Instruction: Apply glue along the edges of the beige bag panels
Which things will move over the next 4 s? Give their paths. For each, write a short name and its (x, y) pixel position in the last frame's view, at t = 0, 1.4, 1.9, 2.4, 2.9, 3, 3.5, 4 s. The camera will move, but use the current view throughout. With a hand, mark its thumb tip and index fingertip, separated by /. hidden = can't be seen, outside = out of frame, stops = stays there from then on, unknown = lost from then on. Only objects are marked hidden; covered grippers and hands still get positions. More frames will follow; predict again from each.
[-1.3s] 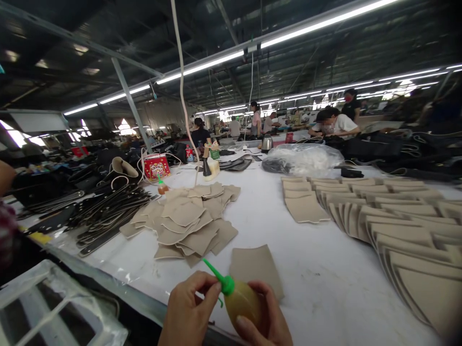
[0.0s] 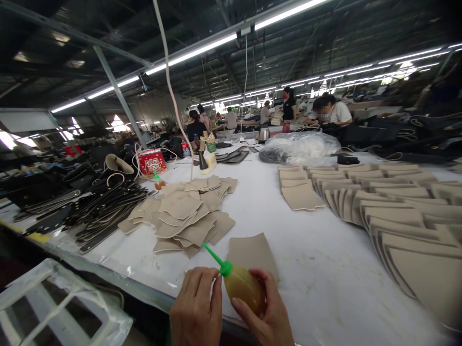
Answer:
left hand: (217, 278)/(221, 278) (221, 274)/(221, 276) (217, 274)/(217, 283) (230, 267)/(228, 267) (229, 265)/(230, 270) (229, 265)/(231, 270) (221, 261)/(218, 266) (176, 257)/(167, 259)
right hand: (240, 296)/(250, 274) (243, 293)/(252, 278) (246, 285)/(248, 277) (249, 284)/(247, 280) (246, 289)/(246, 280) (246, 289)/(246, 280) (247, 287)/(245, 281) (245, 298)/(249, 274)

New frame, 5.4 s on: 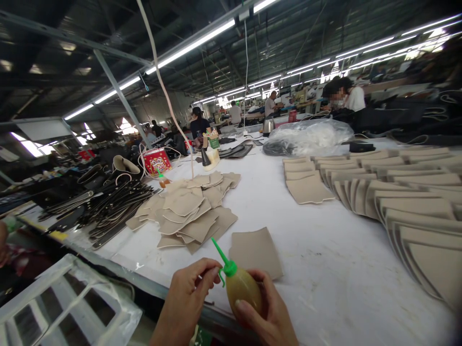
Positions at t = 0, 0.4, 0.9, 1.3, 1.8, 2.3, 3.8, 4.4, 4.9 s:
glue squeeze bottle with green nozzle: (242, 289) (241, 291) (240, 290) (241, 291) (243, 289) (241, 289) (251, 288) (255, 295) (255, 294)
left hand: (218, 267)/(223, 270) (216, 265)/(216, 282) (220, 271)/(223, 274) (216, 265)/(219, 276) (224, 273)/(223, 276) (221, 270)/(223, 277) (234, 263)/(236, 258) (241, 265)/(249, 265) (241, 266)/(247, 270)
right hand: (241, 299)/(245, 277) (240, 302)/(244, 278) (240, 302)/(244, 278) (240, 302)/(244, 278) (242, 297)/(244, 277) (240, 299)/(242, 281) (264, 277)/(252, 269) (264, 281)/(252, 268) (264, 281)/(252, 268)

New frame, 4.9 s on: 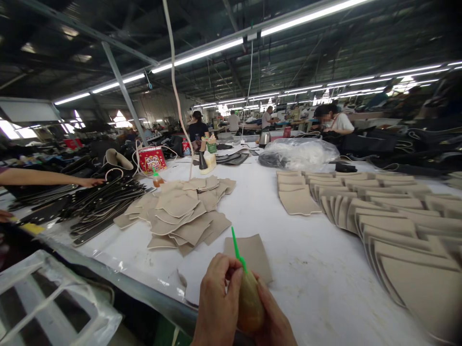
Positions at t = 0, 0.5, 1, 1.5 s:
left hand: (238, 269)/(242, 273) (231, 267)/(228, 276) (215, 260)/(213, 264) (235, 262)/(244, 267)

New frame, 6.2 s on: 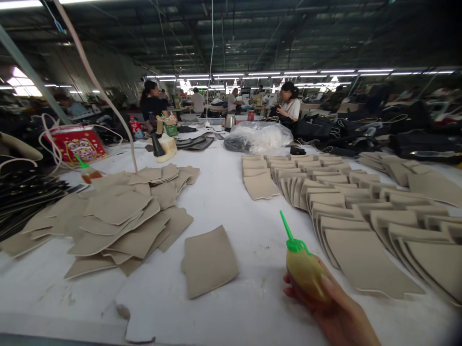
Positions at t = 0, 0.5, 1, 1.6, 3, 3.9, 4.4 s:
glue squeeze bottle with green nozzle: (306, 271) (303, 271) (303, 268) (309, 274) (304, 268) (276, 255) (274, 252)
beige bag panel: (209, 260) (209, 260) (209, 260) (205, 267) (206, 264) (200, 265) (201, 266)
right hand: (320, 272)/(307, 256) (316, 271)/(306, 256) (317, 273)/(310, 258) (319, 275)/(304, 255) (306, 271)/(304, 249) (265, 259)/(279, 236) (261, 258)/(272, 235)

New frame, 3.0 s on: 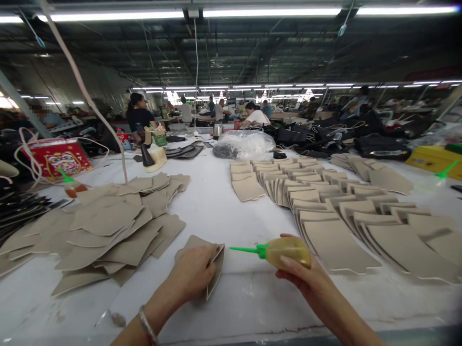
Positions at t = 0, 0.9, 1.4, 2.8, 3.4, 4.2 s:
glue squeeze bottle with green nozzle: (284, 253) (261, 245) (259, 243) (262, 255) (262, 256) (258, 283)
left hand: (209, 261)/(221, 249) (212, 265)/(224, 256) (215, 263)/(225, 257) (215, 266)/(224, 254) (213, 268)/(223, 257) (216, 270)/(222, 255)
right hand: (284, 253)/(285, 238) (252, 249)/(263, 229) (249, 249)/(257, 228) (253, 255)/(260, 236) (255, 263)/(262, 242) (254, 285)/(259, 259)

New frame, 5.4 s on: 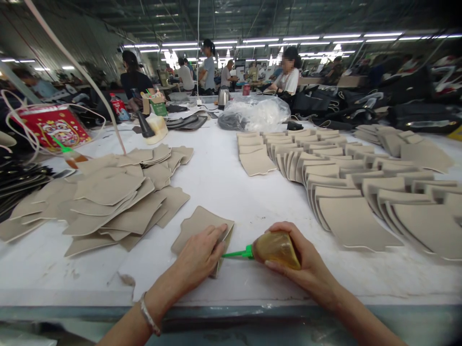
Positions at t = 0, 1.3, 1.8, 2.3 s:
glue squeeze bottle with green nozzle: (272, 250) (280, 229) (275, 247) (273, 252)
right hand: (267, 259)/(272, 233) (273, 236)/(282, 216) (268, 253)/(276, 231) (269, 259)/(276, 235)

